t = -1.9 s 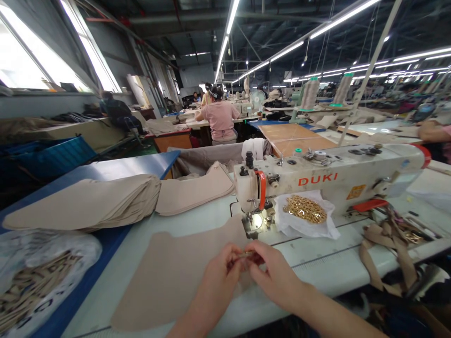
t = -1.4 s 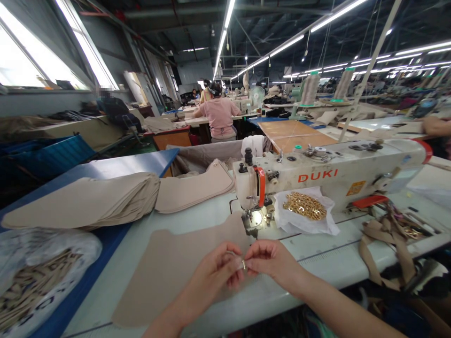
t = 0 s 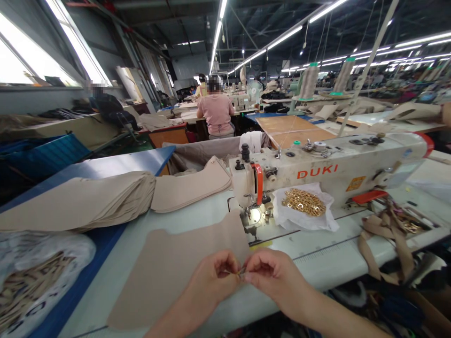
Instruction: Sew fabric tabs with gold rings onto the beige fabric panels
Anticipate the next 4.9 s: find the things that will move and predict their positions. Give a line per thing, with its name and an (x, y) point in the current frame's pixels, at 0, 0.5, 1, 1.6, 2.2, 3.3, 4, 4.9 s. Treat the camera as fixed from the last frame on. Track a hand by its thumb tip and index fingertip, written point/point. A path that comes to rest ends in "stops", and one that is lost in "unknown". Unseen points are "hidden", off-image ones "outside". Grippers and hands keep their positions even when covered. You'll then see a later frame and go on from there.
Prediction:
beige fabric panel: (176, 269) (176, 269) (176, 269) (176, 269) (179, 267) (182, 289) (184, 286) (185, 280)
small gold ring: (242, 272) (247, 262) (248, 267) (248, 269) (251, 251) (244, 230) (245, 229) hidden
small beige fabric tab: (239, 274) (243, 265) (244, 269) (246, 272) (247, 253) (240, 225) stops
left hand: (238, 279)/(234, 278) (246, 269)/(240, 269) (245, 273)/(242, 271) (242, 275)/(240, 266) (237, 230)/(238, 216) (241, 235)/(244, 242) (240, 234)/(245, 238) (243, 232)/(245, 238)
right hand: (245, 278)/(250, 282) (247, 267)/(255, 271) (249, 279)/(256, 266) (252, 270)/(254, 274) (251, 253)/(255, 254) (242, 233)/(245, 237) (251, 238)/(249, 240) (256, 257)/(254, 256)

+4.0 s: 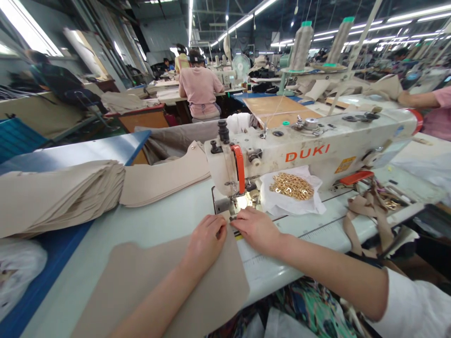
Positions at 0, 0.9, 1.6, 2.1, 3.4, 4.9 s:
beige fabric panel: (161, 286) (162, 280) (163, 275) (162, 276) (161, 277) (175, 254)
small beige fabric tab: (225, 217) (224, 216) (225, 215) (225, 215) (225, 216) (232, 206)
left hand: (223, 226)/(229, 229) (226, 224)/(229, 229) (226, 224)/(229, 228) (226, 224)/(229, 226) (228, 224)/(230, 228) (233, 212)/(238, 214)
right hand: (236, 228)/(234, 230) (241, 248)/(239, 247) (231, 250)/(232, 250) (231, 250)/(233, 251) (231, 248)/(231, 247) (238, 224)/(240, 225)

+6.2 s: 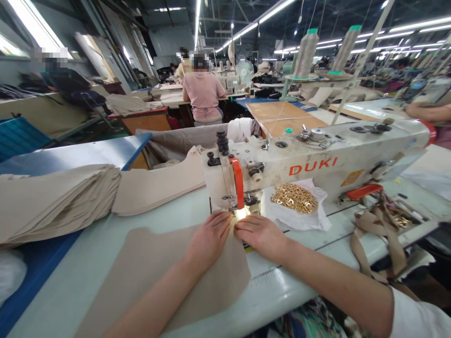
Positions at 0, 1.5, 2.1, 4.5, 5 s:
beige fabric panel: (169, 274) (174, 261) (171, 267) (150, 188) (150, 188)
beige fabric panel: (39, 199) (39, 199) (39, 199) (39, 199) outside
left hand: (231, 225)/(236, 219) (229, 224)/(234, 217) (231, 221)/(235, 216) (20, 225)/(6, 232) outside

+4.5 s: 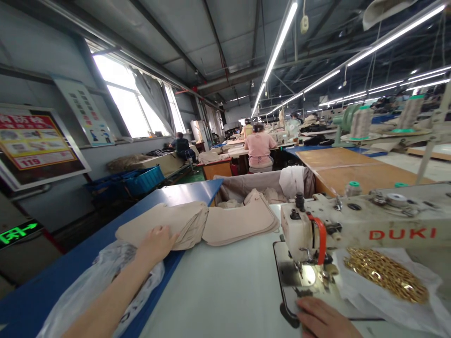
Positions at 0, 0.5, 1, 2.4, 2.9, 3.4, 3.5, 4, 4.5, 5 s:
beige fabric panel: (156, 222) (150, 221) (231, 331) outside outside (248, 309) stops
small beige fabric tab: hidden hidden hidden hidden hidden (291, 322) (301, 314) hidden hidden hidden
left hand: (176, 233)/(168, 236) (164, 235)/(168, 240) outside (108, 313)/(122, 290) unknown

